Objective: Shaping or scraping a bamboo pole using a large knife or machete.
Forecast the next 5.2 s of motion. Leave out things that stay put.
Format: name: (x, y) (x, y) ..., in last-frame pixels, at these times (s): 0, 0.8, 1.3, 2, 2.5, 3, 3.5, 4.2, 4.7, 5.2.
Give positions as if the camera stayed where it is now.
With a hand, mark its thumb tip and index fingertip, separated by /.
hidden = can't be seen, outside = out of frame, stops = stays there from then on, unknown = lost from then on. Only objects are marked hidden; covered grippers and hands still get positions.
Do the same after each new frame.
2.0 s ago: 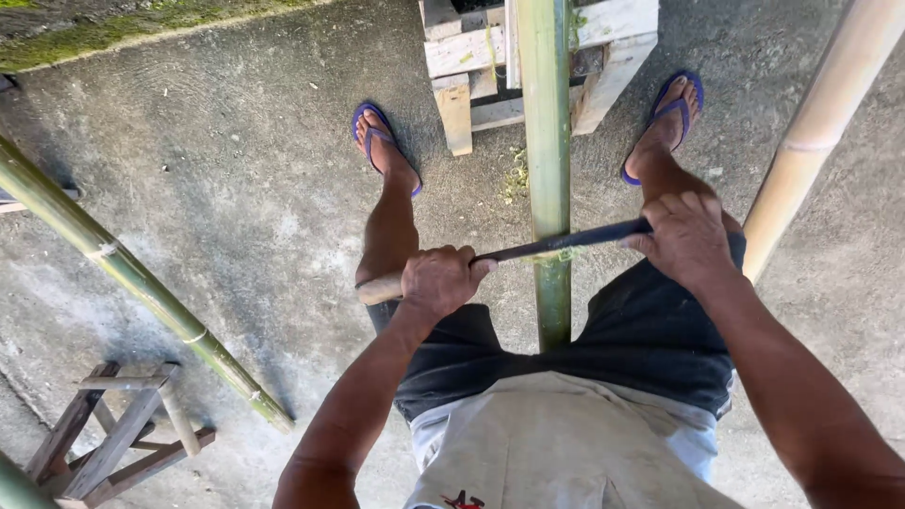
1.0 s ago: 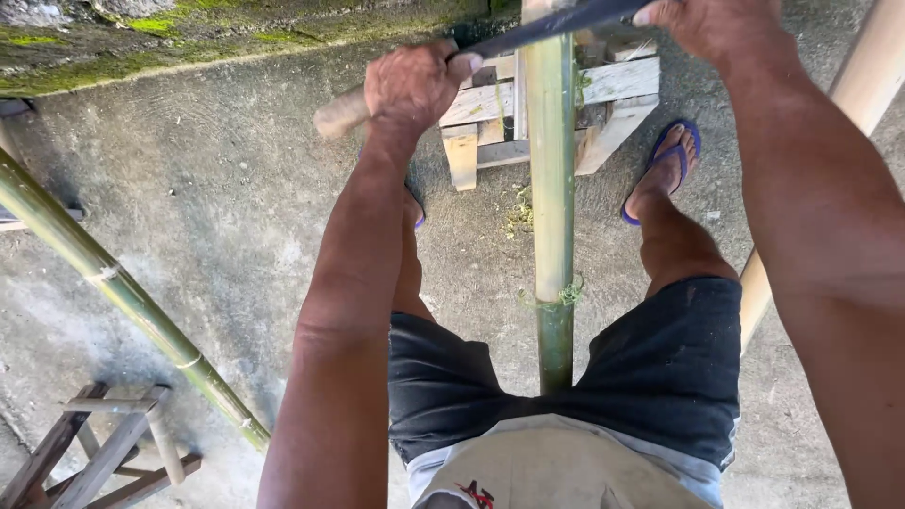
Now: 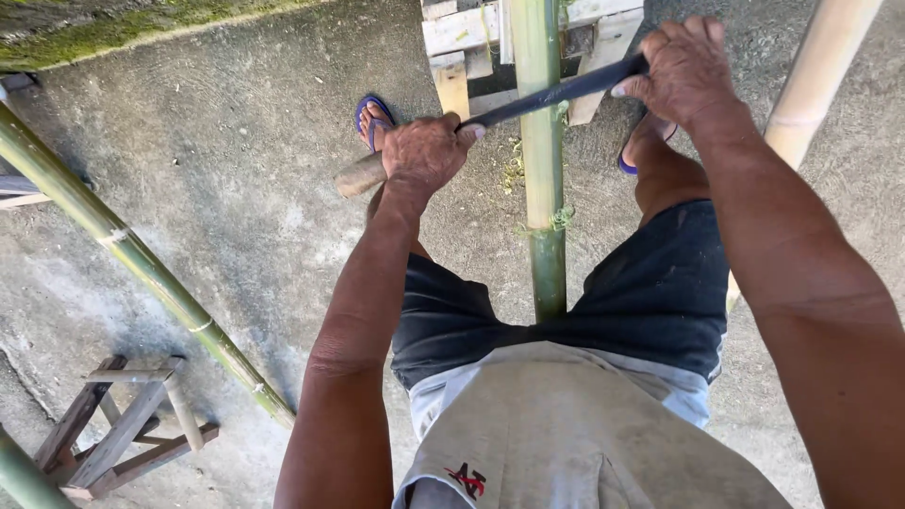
machete with wooden handle: (532, 102) (524, 246) outside (526, 21) (526, 145) (522, 235) (523, 45) (523, 76) (525, 163) (517, 1)
left hand: (484, 129)/(454, 140) (481, 263)/(457, 260) outside/(436, 17) (466, 49)/(438, 66) (475, 166)/(448, 174) (472, 248)/(450, 245) (465, 86)/(443, 104) (467, 108)/(443, 119) (472, 167)/(445, 180) (462, 31)/(437, 47)
right hand: (616, 98)/(649, 68) (613, 240)/(629, 207) outside (624, 11)/outside (615, 145)/(645, 116) (609, 245)/(634, 218) (616, 24)/(644, 8) (619, 82)/(651, 60) (610, 160)/(637, 146) outside

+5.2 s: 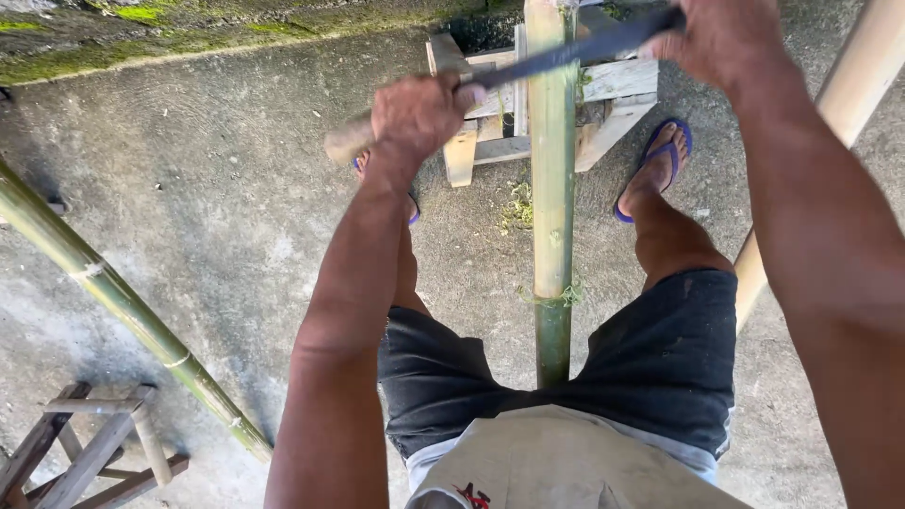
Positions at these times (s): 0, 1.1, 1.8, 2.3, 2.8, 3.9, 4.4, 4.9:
machete with wooden handle: (542, 62) (545, 125) outside (544, 19) (557, 59) (542, 299) (552, 310) (556, 301)
left hand: (486, 95)/(455, 103) (489, 142)/(455, 152) (489, 24)/(455, 34) (491, 27)/(463, 37) (495, 97)/(463, 102) (502, 331)/(476, 315) stops
right hand: (645, 59)/(669, 39) (640, 126)/(673, 103) (649, 6)/outside (654, 10)/outside (659, 62)/(688, 30) (632, 307)/(652, 284) (640, 300)/(650, 278) (648, 305)/(650, 286)

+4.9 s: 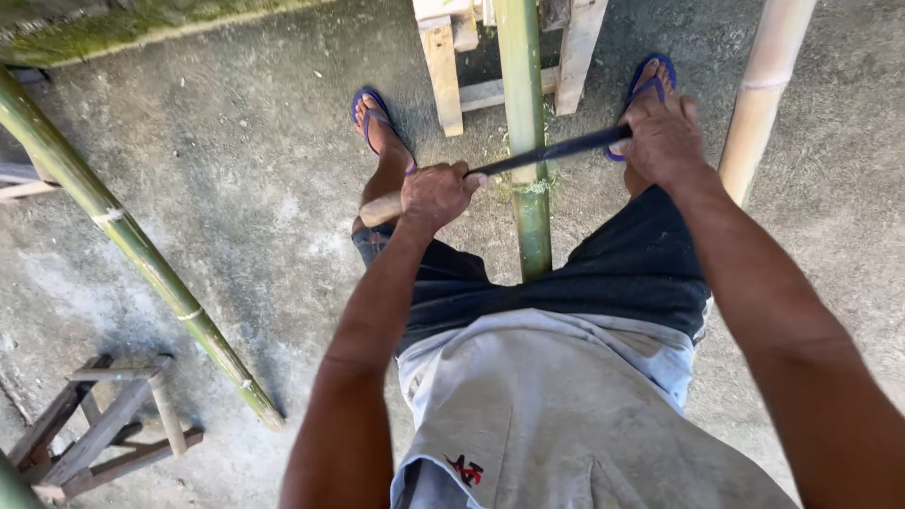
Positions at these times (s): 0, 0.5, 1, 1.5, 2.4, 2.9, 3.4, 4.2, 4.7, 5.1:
machete with wooden handle: (529, 157) (531, 151) (519, 167) (503, 160) (490, 196) (546, 116) (533, 123) outside outside outside
left hand: (483, 177)/(460, 182) (483, 186)/(467, 185) (478, 174)/(455, 180) (451, 174)/(433, 178) (431, 220)/(423, 206) (514, 254)/(508, 239) (487, 258)/(475, 246) (411, 42)/(400, 34) outside outside
right hand: (617, 157)/(618, 141) (624, 153)/(635, 138) (612, 164)/(619, 147) (589, 161)/(594, 141) (584, 170)/(583, 165) (527, 180)/(521, 166) (606, 75)/(604, 80) outside outside outside

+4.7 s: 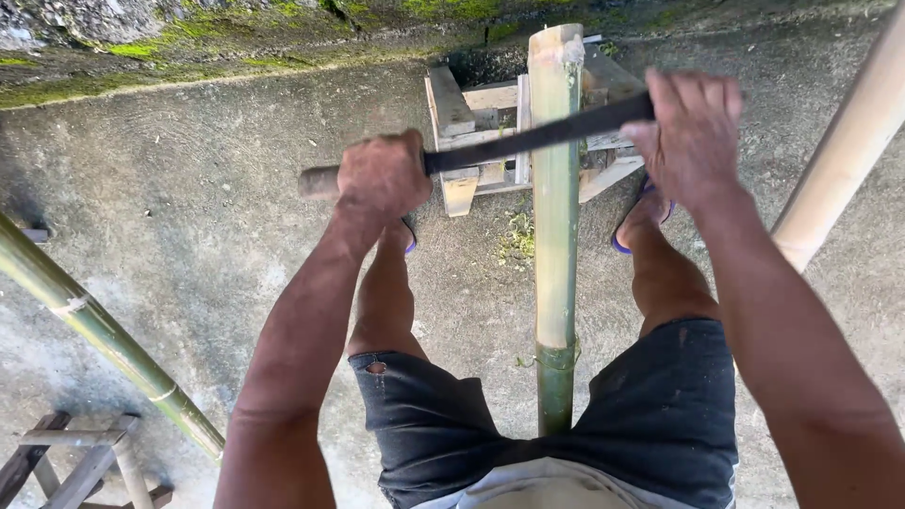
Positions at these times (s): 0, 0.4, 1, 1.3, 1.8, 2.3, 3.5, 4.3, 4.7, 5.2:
machete with wooden handle: (523, 141) (523, 113) (534, 65) (552, 78) (555, 74) (582, 75) (541, 81) (549, 82) (538, 132) (554, 32)
left hand: (409, 167)/(409, 159) (415, 137)/(413, 126) (435, 90)/(422, 83) (444, 115)/(437, 95) (454, 101)/(445, 77) (459, 99)/(454, 85) (444, 93)/(443, 72) (453, 100)/(441, 86) (456, 104)/(446, 100) (439, 87)/(432, 75)
right hand: (622, 120)/(657, 72) (635, 94)/(663, 44) (649, 54)/(682, 3) (530, 200)/(599, 149) (531, 211)/(577, 168) stops

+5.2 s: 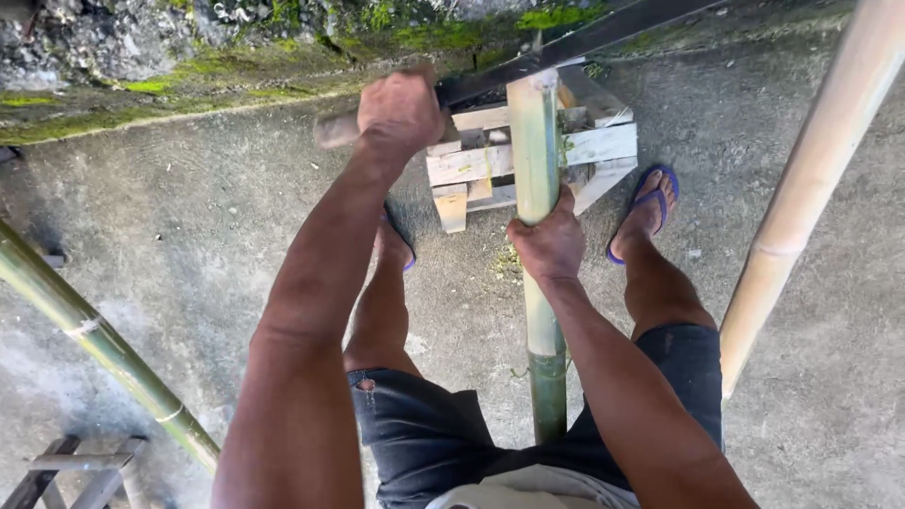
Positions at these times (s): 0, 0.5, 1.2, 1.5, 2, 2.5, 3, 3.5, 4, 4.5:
machete with wooden handle: (539, 59) (531, 102) (528, 92) (525, 96) (522, 66) (518, 88) (521, 64) (520, 135) (530, 74) (536, 164)
left hand: (431, 113)/(425, 103) (437, 132)/(424, 121) (434, 127)/(418, 116) (431, 127)/(420, 119) (433, 118)/(424, 100) (425, 123)/(416, 112) (445, 124)/(430, 96) (428, 129)/(428, 109) (442, 126)/(418, 105) (430, 165)/(437, 150)

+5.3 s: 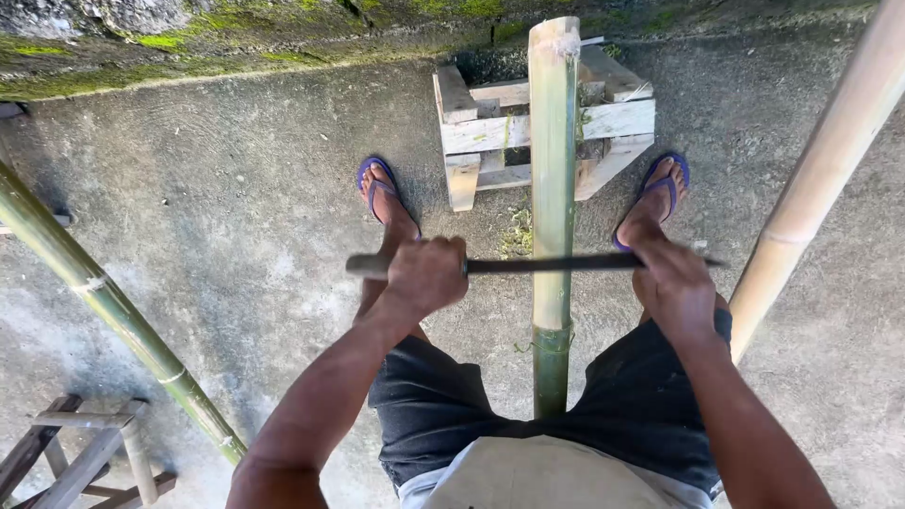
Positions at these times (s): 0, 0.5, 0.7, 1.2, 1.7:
machete with wooden handle: (536, 264) (515, 75) (525, 114) (555, 310) (530, 143)
left hand: (451, 264)/(448, 263) (410, 111)/(411, 88) (428, 134)/(430, 128) (458, 305)/(464, 296) (445, 199)/(446, 177)
right hand: (645, 265)/(642, 250) (638, 44)/(641, 46) (648, 92)/(640, 84) (655, 307)/(648, 296) (663, 111)/(660, 118)

